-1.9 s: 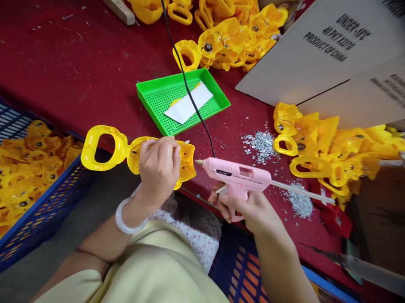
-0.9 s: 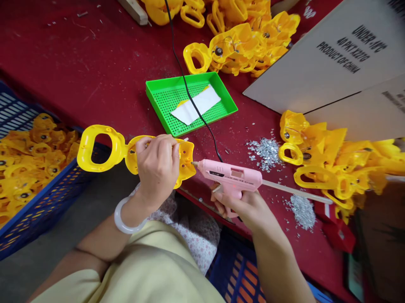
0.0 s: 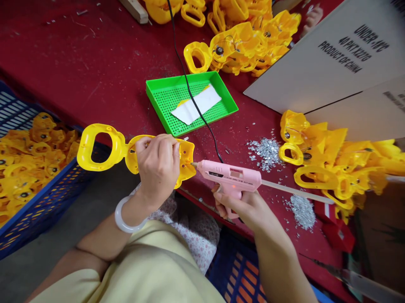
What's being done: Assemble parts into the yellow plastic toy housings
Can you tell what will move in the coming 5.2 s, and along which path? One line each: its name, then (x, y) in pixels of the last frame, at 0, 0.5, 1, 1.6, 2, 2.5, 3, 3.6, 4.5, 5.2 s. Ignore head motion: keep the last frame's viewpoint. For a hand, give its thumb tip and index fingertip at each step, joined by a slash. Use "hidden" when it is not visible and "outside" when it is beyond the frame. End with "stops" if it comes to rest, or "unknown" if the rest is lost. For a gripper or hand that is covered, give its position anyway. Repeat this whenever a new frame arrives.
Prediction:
pink hot glue gun: (230, 179) (240, 178) (231, 175) (227, 190) (234, 144) (228, 120) stops
yellow plastic toy housing: (137, 155) (137, 154) (137, 154) (138, 154) (139, 153) (157, 165) (161, 165) (161, 165) (160, 166) (164, 159)
left hand: (178, 146)/(180, 148) (179, 144)/(180, 147) (180, 145)/(181, 147) (179, 143)/(181, 146) (180, 145)/(180, 147) (197, 168)/(198, 174) (201, 173)/(200, 178) (201, 172)/(198, 178) (201, 173)/(198, 179) (196, 196)/(204, 186)
right hand: (212, 192)/(215, 198) (225, 199)/(224, 200) (217, 190)/(214, 190) (217, 209)/(215, 207) (216, 157)/(218, 157) (236, 137)/(234, 136) (213, 178)/(213, 179) (212, 179)/(211, 182) (211, 180)/(212, 183) (210, 181)/(202, 167)

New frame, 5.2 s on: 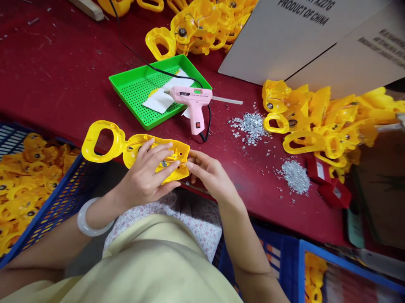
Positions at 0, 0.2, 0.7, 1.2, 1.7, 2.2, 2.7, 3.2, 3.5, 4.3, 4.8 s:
yellow plastic toy housing: (138, 151) (138, 152) (138, 151) (137, 151) (137, 151) (138, 153) (143, 154) (142, 156) (53, 66) (69, 42) (69, 42)
left hand: (176, 180)/(182, 170) (178, 182)/(183, 170) (178, 181)/(183, 168) (179, 182)/(182, 167) (180, 182)/(183, 167) (178, 184)/(181, 167) (146, 181)/(143, 138) (124, 164)/(125, 139) (63, 99)/(11, 58) (152, 136)/(143, 104) (150, 136)/(148, 121)
right hand: (185, 163)/(179, 153) (184, 164)/(180, 153) (185, 165)/(180, 155) (187, 165)/(182, 154) (185, 164)/(179, 155) (191, 164)/(184, 153) (192, 165)/(189, 154) (199, 167)/(195, 160) (195, 171)/(191, 166) (287, 125)/(282, 120) (320, 129)/(314, 137)

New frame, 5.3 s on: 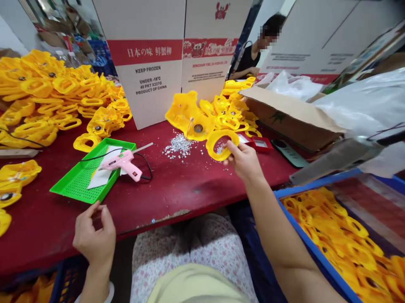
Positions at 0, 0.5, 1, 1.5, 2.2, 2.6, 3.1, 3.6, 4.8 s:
yellow plastic toy housing: (199, 126) (186, 201) (185, 199) (183, 202) stops
button battery module with wired LED: (198, 129) (186, 203) (187, 201) (183, 202) (183, 199) (185, 208) (183, 208) (184, 209) (187, 207)
left hand: (107, 209)/(100, 201) (175, 218)/(184, 204) (181, 210)/(189, 207) (186, 206)/(187, 193) (183, 205)/(183, 195) (179, 215)/(183, 214) (179, 217)/(182, 215) unknown
right hand: (226, 141)/(225, 148) (212, 193)/(215, 199) (198, 200)/(195, 193) (186, 201)/(182, 202) (188, 201)/(186, 199) (188, 208)/(187, 208) (185, 208)/(185, 208) (186, 208)/(185, 206) (188, 206)/(192, 199)

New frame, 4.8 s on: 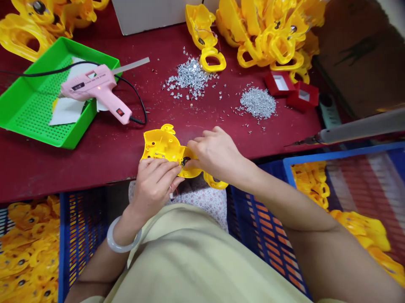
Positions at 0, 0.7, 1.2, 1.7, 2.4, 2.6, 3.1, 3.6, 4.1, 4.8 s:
yellow plastic toy housing: (184, 158) (181, 141) (182, 141) stops
gray electric screwdriver: (367, 125) (367, 125) (367, 125) (374, 143) outside outside (394, 217) (357, 108) (304, 86) (296, 63)
button battery module with wired LED: (185, 162) (184, 144) stops
left hand: (182, 177)/(183, 170) (176, 157)/(186, 147) (187, 103)/(191, 98) (206, 103)/(208, 104) (226, 195)/(220, 191) (223, 197)/(219, 193) (216, 194)/(214, 186) (190, 154)/(190, 124) (191, 148)/(190, 134) (187, 150)/(187, 137)

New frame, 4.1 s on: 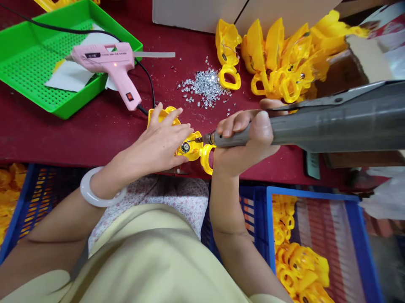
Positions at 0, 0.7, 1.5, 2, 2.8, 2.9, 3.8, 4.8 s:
yellow plastic toy housing: (185, 143) (185, 143) (199, 148) stops
gray electric screwdriver: (316, 125) (327, 101) outside outside hidden hidden (363, 193) (373, 179)
left hand: (191, 152)/(194, 138) (187, 153)/(190, 140) (196, 100)/(197, 101) (234, 152)/(231, 154) (204, 198)/(197, 194) (206, 198)/(199, 194) (200, 164)/(215, 138) (200, 164)/(213, 139)
right hand: (262, 114)/(260, 103) (230, 105)/(237, 102) (352, 231)/(387, 217) (402, 260)/outside unknown

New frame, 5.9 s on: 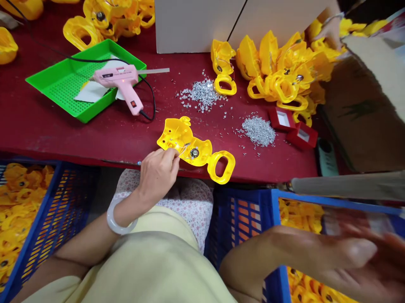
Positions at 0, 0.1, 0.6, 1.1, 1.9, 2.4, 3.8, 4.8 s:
gray electric screwdriver: (354, 185) (354, 185) (354, 185) (354, 185) (399, 167) (400, 165) (379, 83) hidden
left hand: (177, 158)/(177, 160) (173, 156)/(174, 159) (168, 141)/(169, 143) (180, 132)/(179, 127) (187, 134)/(188, 136) (194, 133)/(192, 136) (195, 135)/(195, 140) (213, 154)/(217, 147)
right hand: (284, 159)/(286, 143) (252, 156)/(254, 142) (221, 159)/(219, 151) outside (308, 161)/(318, 154) (305, 159)/(315, 156) (301, 89)/(307, 91) outside/(395, 114)

